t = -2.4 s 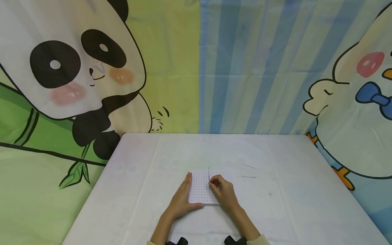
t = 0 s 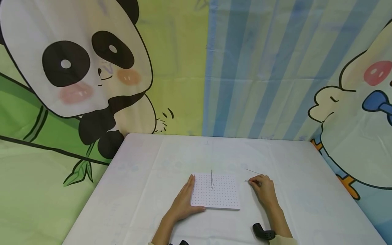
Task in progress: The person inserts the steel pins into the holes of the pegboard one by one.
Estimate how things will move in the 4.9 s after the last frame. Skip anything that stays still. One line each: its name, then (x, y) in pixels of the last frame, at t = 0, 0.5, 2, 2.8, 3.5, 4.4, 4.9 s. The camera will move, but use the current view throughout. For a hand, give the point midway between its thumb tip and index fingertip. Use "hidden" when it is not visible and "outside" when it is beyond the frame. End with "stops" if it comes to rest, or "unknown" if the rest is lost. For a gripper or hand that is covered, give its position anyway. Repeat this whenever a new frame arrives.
thin steel pin: (250, 180) (249, 181) (220, 188) (213, 189) stops
right hand: (249, 183) (248, 183) (221, 186) (212, 189) (211, 191) (232, 183) (250, 181)

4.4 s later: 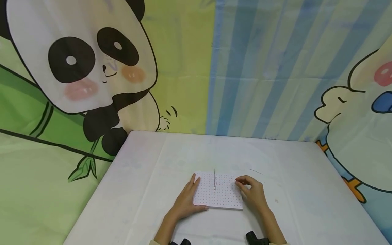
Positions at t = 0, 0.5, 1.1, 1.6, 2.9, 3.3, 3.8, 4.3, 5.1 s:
thin steel pin: (256, 182) (256, 182) (254, 181) (254, 181) (217, 191) stops
right hand: (236, 183) (253, 181) (253, 182) (253, 183) (218, 190) (215, 191) (213, 193) (214, 194) (255, 168)

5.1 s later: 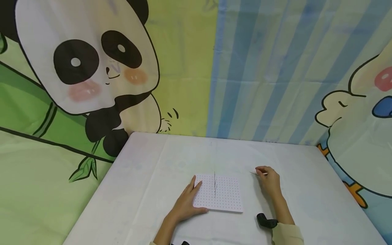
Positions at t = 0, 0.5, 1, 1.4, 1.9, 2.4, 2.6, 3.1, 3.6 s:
thin steel pin: (256, 174) (255, 173) (255, 173) (254, 173) (256, 172) (237, 183) (230, 189) (218, 196) (216, 198)
right hand: (255, 171) (254, 174) (254, 174) (254, 175) (255, 172) (237, 181) (230, 187) (217, 197) (215, 198)

